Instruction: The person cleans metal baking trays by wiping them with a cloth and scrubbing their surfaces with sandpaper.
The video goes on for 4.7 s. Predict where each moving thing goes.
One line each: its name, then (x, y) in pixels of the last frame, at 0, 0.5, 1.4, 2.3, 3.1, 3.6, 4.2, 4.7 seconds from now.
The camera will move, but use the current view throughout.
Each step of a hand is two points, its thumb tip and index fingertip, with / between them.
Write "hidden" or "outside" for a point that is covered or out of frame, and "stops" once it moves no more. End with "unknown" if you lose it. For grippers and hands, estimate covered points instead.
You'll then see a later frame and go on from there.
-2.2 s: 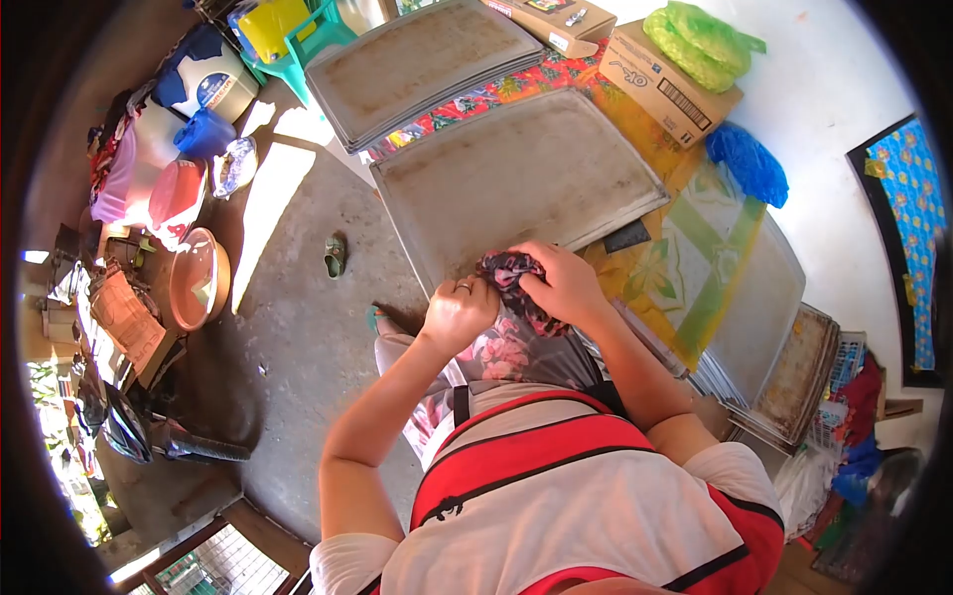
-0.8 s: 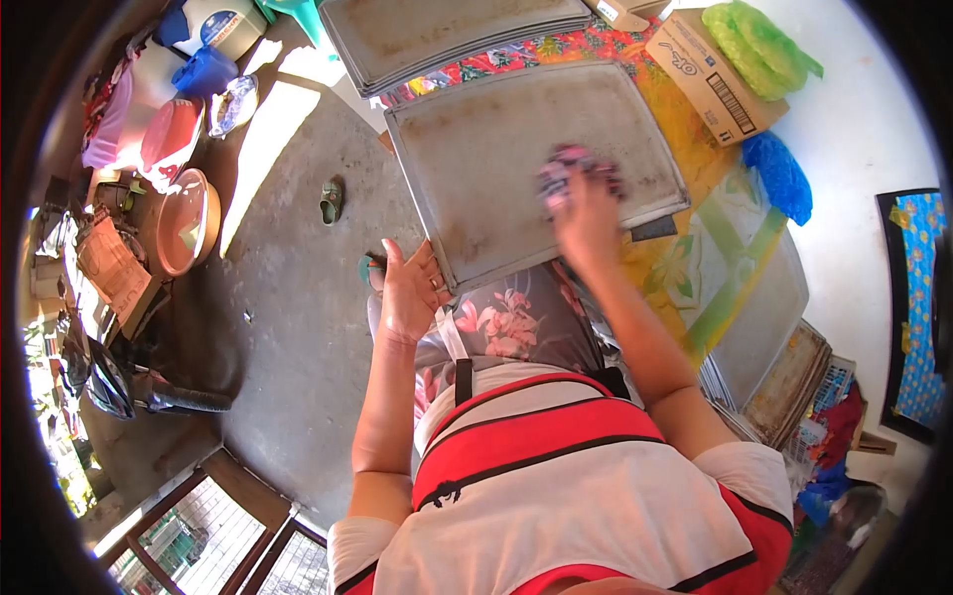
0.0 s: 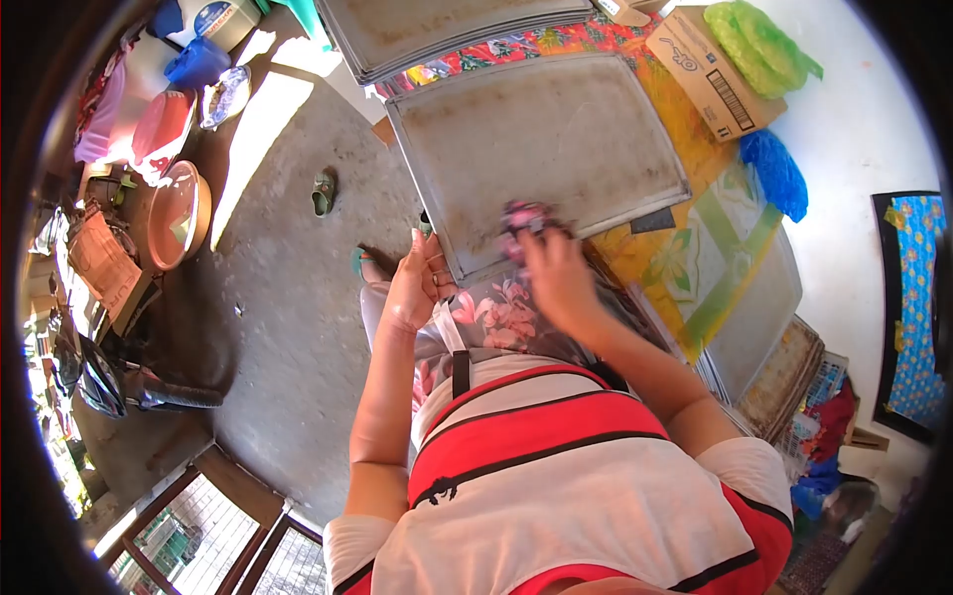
pink and black patterned cloth: (527, 228) (601, 192) (344, 191) (360, 226) (613, 87) (345, 217) (410, 114) (613, 50)
metal baking tray: (536, 158) (538, 153) (539, 140) (540, 147) (528, 155) (540, 142) (551, 149) (472, 141)
left hand: (415, 230)/(454, 232) (460, 250)/(417, 209) (460, 250)/(437, 219) (345, 242)/(385, 213) (467, 255)/(431, 216) (462, 250)/(440, 216) (453, 214)/(436, 175) (384, 262)/(369, 195)
right hand: (529, 274)/(527, 235) (600, 217)/(615, 192) (364, 193)/(349, 174) (373, 234)/(365, 201) (599, 70)/(627, 63) (352, 205)/(341, 198) (393, 146)/(378, 116) (611, 13)/(620, 17)

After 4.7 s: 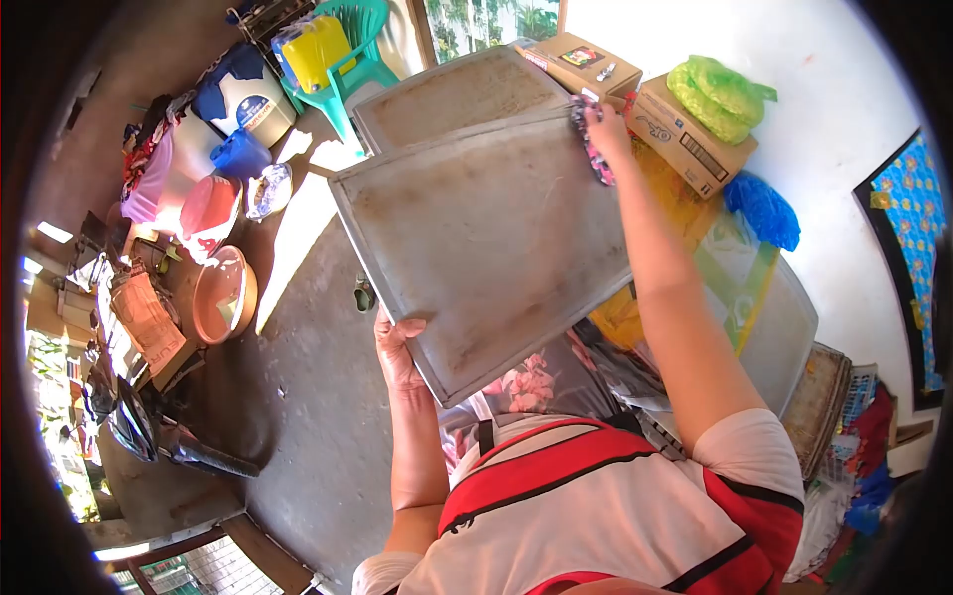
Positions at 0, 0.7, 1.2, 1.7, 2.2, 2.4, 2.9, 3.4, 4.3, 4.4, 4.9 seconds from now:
pink and black patterned cloth: (593, 141) (649, 224) (587, 252) (524, 280) (473, 301) (449, 317) (433, 239) (443, 240) (437, 143) (439, 137) (389, 125)
metal baking tray: (488, 238) (472, 225) (544, 232) (485, 182) (461, 184) (451, 178) (471, 127) (474, 128) (477, 120) (479, 118) (484, 124)
left hand: (423, 327)/(411, 278) (365, 310)/(373, 281) (405, 303)/(416, 286) (360, 246)/(369, 243) (372, 237)/(377, 234) (373, 220)/(375, 216) (391, 187)/(404, 192) (415, 207)/(396, 200) (460, 169)/(459, 144) (460, 157)/(457, 134) (397, 123)/(386, 110)
right hand: (584, 109)/(593, 110) (648, 180)/(631, 166) (648, 191)/(627, 177) (517, 211)/(502, 216) (478, 253)/(473, 254) (446, 272)/(437, 275) (432, 208)/(426, 210) (445, 212)/(449, 212) (476, 195)/(476, 168) (477, 192)/(478, 162) (476, 193)/(477, 160)

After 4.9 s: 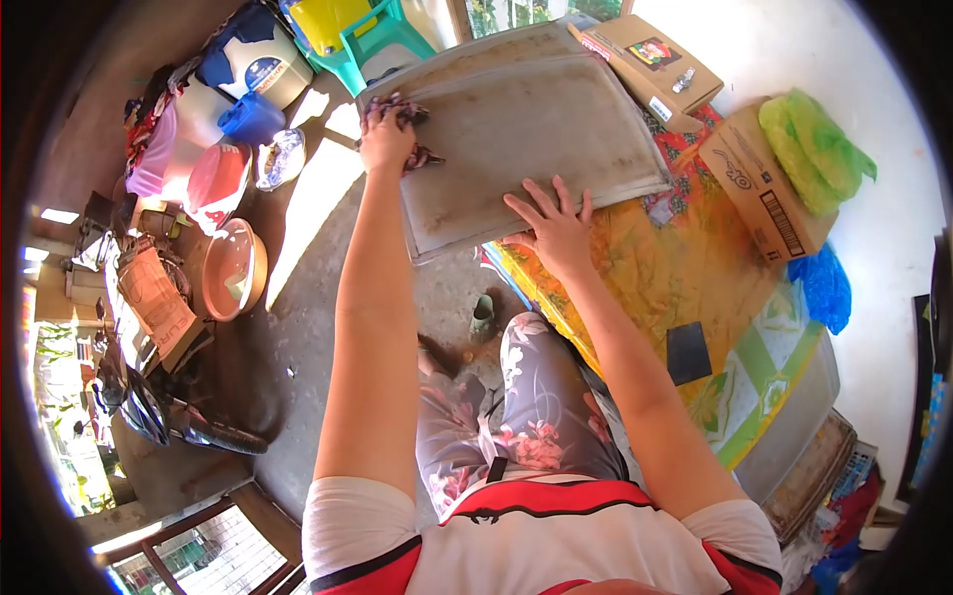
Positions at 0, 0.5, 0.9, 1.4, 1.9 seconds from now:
pink and black patterned cloth: (399, 126) (420, 259) (454, 353) (475, 353) (588, 281)
metal baking tray: (524, 146) (512, 135) (497, 114) stops
left hand: (409, 124)/(396, 106) (426, 267)/(413, 241) (455, 350)/(444, 324) (464, 323)/(464, 328) (601, 240)/(572, 226)
right hand: (507, 242)/(511, 197) (506, 232)/(509, 190) (495, 184)/(492, 145) (476, 300)/(477, 258) (673, 396)/(678, 383)

